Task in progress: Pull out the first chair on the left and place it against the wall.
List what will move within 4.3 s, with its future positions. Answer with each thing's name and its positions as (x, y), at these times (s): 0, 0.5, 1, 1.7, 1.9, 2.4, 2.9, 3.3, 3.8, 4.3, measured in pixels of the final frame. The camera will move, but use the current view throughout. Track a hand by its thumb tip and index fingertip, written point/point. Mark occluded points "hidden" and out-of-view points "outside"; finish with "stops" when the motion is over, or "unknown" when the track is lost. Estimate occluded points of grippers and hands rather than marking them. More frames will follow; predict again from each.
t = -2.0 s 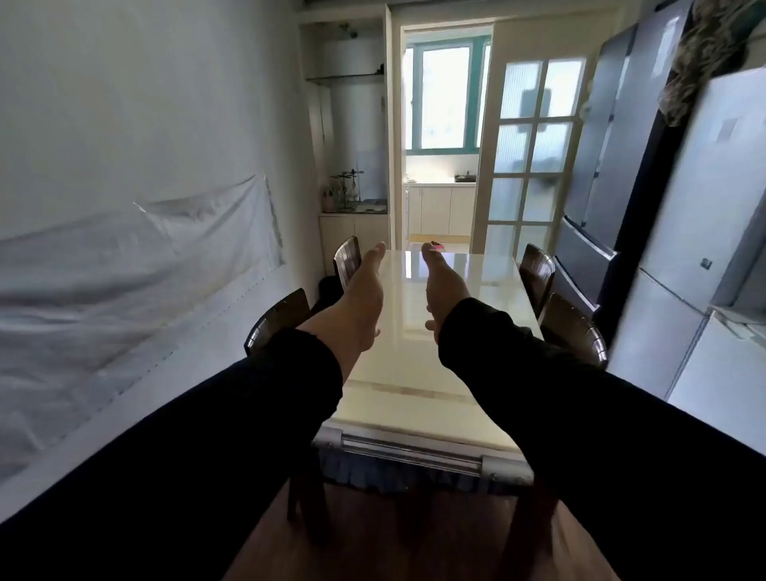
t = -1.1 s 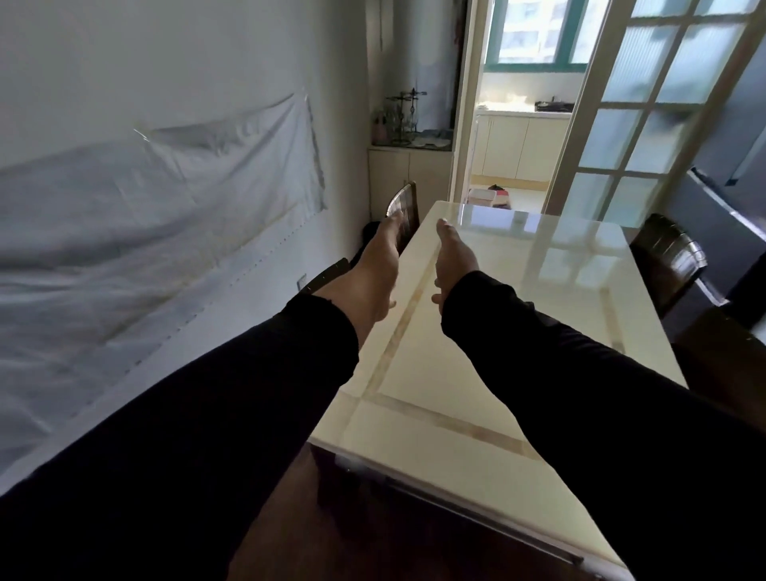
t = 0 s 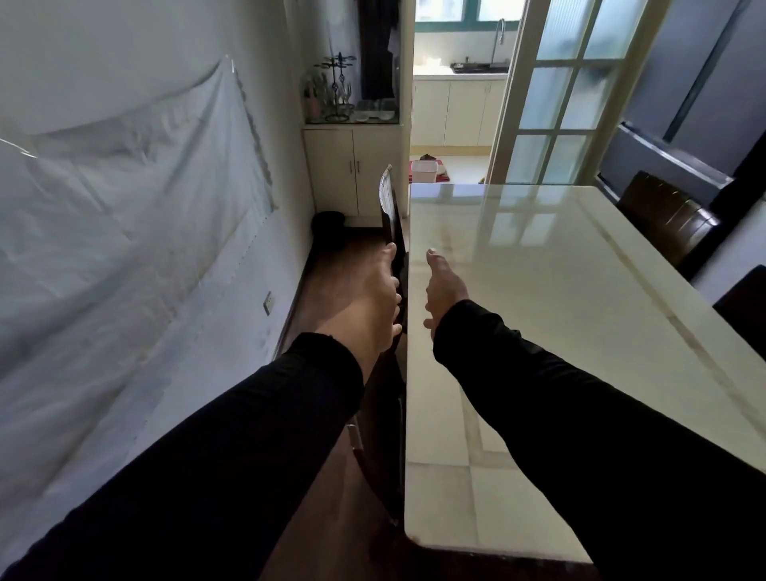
wooden chair with blue cushion: (390, 216) (390, 216) (390, 216) (390, 216) (390, 216) (390, 216) (390, 216) (390, 202) (389, 208) (373, 217)
left hand: (393, 246)/(416, 280) (323, 220)/(345, 250) (306, 205)/(323, 233) (343, 173)/(351, 201) (352, 157)/(360, 185) (378, 159)/(381, 182) (389, 185)/(386, 196) (388, 205)/(388, 212) (384, 210)/(383, 212) (359, 213)/(358, 215)
right hand: (427, 253)/(421, 278) (361, 230)/(347, 242) (338, 213)/(333, 233) (363, 181)/(356, 200) (374, 171)/(371, 186) (394, 171)/(397, 187) (401, 185)/(399, 201) (375, 202)/(384, 212) (378, 214)/(376, 215) (352, 218)/(351, 220)

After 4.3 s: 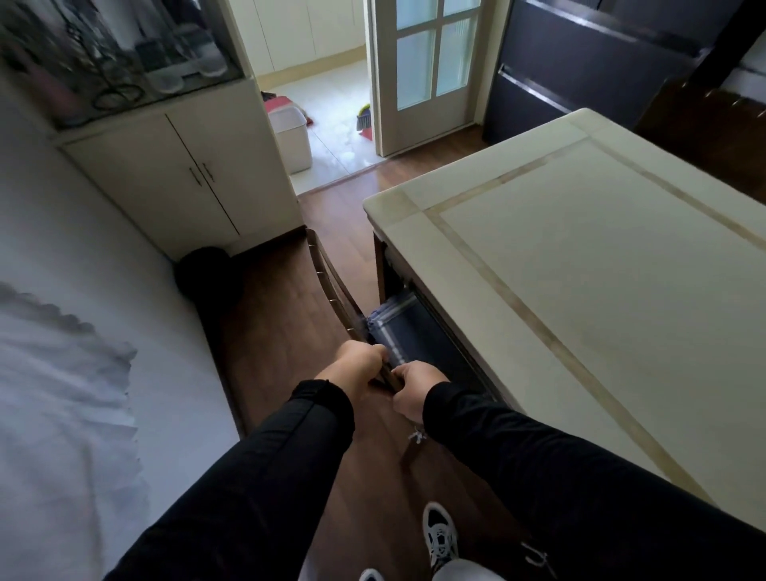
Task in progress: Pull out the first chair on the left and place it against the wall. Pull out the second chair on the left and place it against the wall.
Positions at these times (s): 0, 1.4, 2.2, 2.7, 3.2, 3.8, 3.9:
wooden chair with blue cushion: (377, 326) (302, 433) (280, 444) (265, 445) stops
left hand: (383, 364)/(383, 367) (161, 570)/(165, 569) outside/(37, 576) (161, 485)/(135, 477) (273, 476)/(251, 465) (474, 562)/(455, 555) outside/(467, 571)
right hand: (395, 400)/(383, 395) outside outside (175, 511)/(213, 496) (296, 488)/(328, 465) outside/(507, 574) outside

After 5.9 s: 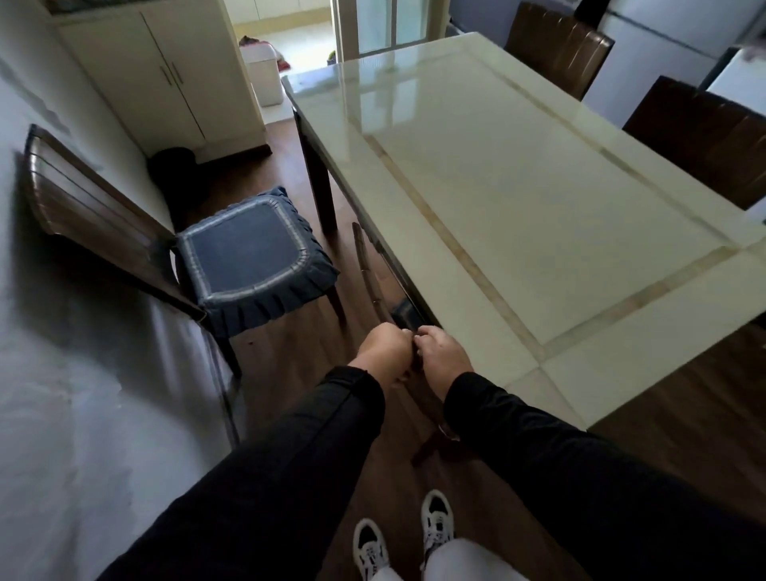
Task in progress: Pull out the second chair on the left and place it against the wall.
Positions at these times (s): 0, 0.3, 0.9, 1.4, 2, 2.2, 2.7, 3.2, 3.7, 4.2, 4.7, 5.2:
wooden chair with blue cushion: (397, 317) (397, 317) (406, 329) (401, 323) (378, 346) (356, 364) (321, 393) (286, 421) (281, 431) (280, 439) (282, 432) (282, 432)
right hand: (419, 339)/(417, 331) (414, 358)/(414, 346) (424, 395)/(427, 384) (435, 409)/(428, 395) (387, 438)/(380, 425) (333, 466)/(332, 451) (213, 544)/(218, 523) outside outside outside/(115, 520) (184, 457)/(213, 440) (299, 371)/(325, 360)

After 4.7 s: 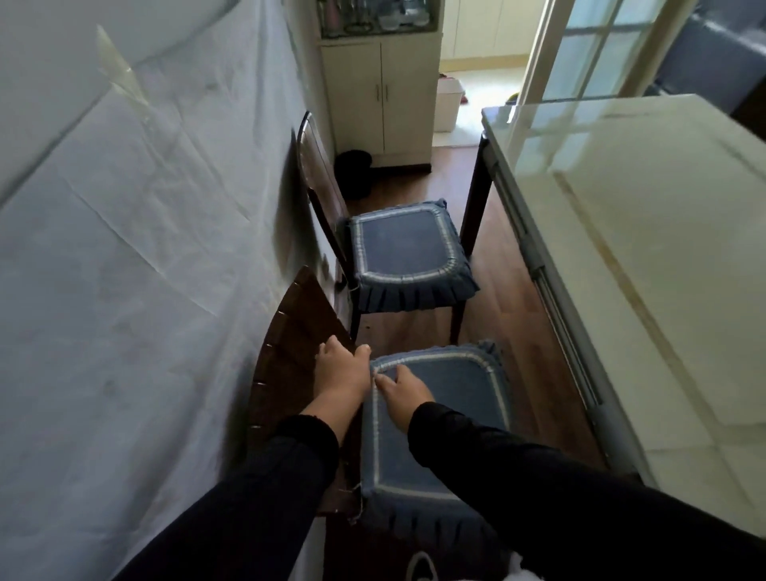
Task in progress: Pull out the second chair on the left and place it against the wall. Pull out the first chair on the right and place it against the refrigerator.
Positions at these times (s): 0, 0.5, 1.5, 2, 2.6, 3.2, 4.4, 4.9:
left hand: (362, 345)/(334, 338) (466, 324)/(438, 332) outside unknown
right hand: (378, 374)/(390, 373) (486, 343)/(498, 346) outside outside outside outside outside unknown

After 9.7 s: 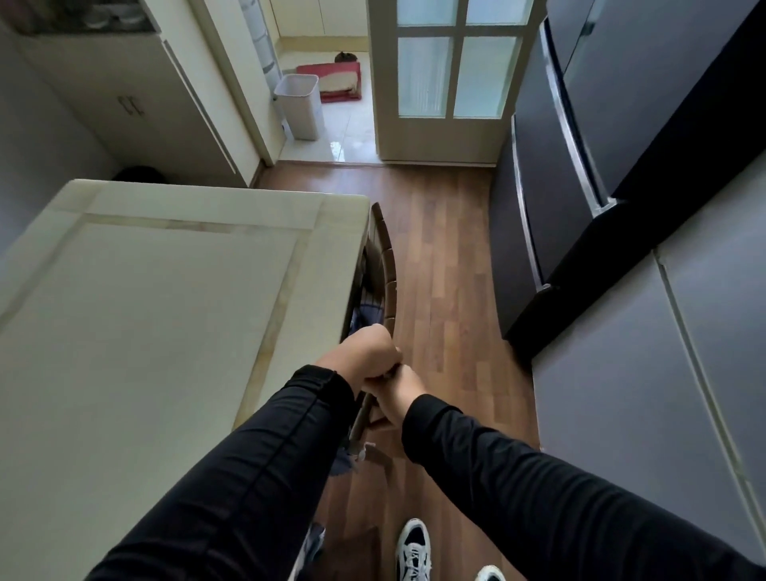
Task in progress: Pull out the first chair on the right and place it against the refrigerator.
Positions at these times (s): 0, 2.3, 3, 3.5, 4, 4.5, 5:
wooden chair with blue cushion: (371, 329) (523, 390) (527, 399) (526, 405) (529, 396) (521, 412) (521, 412)
left hand: (392, 351)/(379, 354) (759, 453)/(726, 444) outside/(765, 455) outside outside (710, 447)/(706, 453) (592, 540)/(595, 545)
right hand: (362, 374)/(366, 373) (720, 484)/(747, 510) outside/(746, 478) outside/(762, 482) outside (717, 458)/(732, 425) (597, 570)/(581, 546)

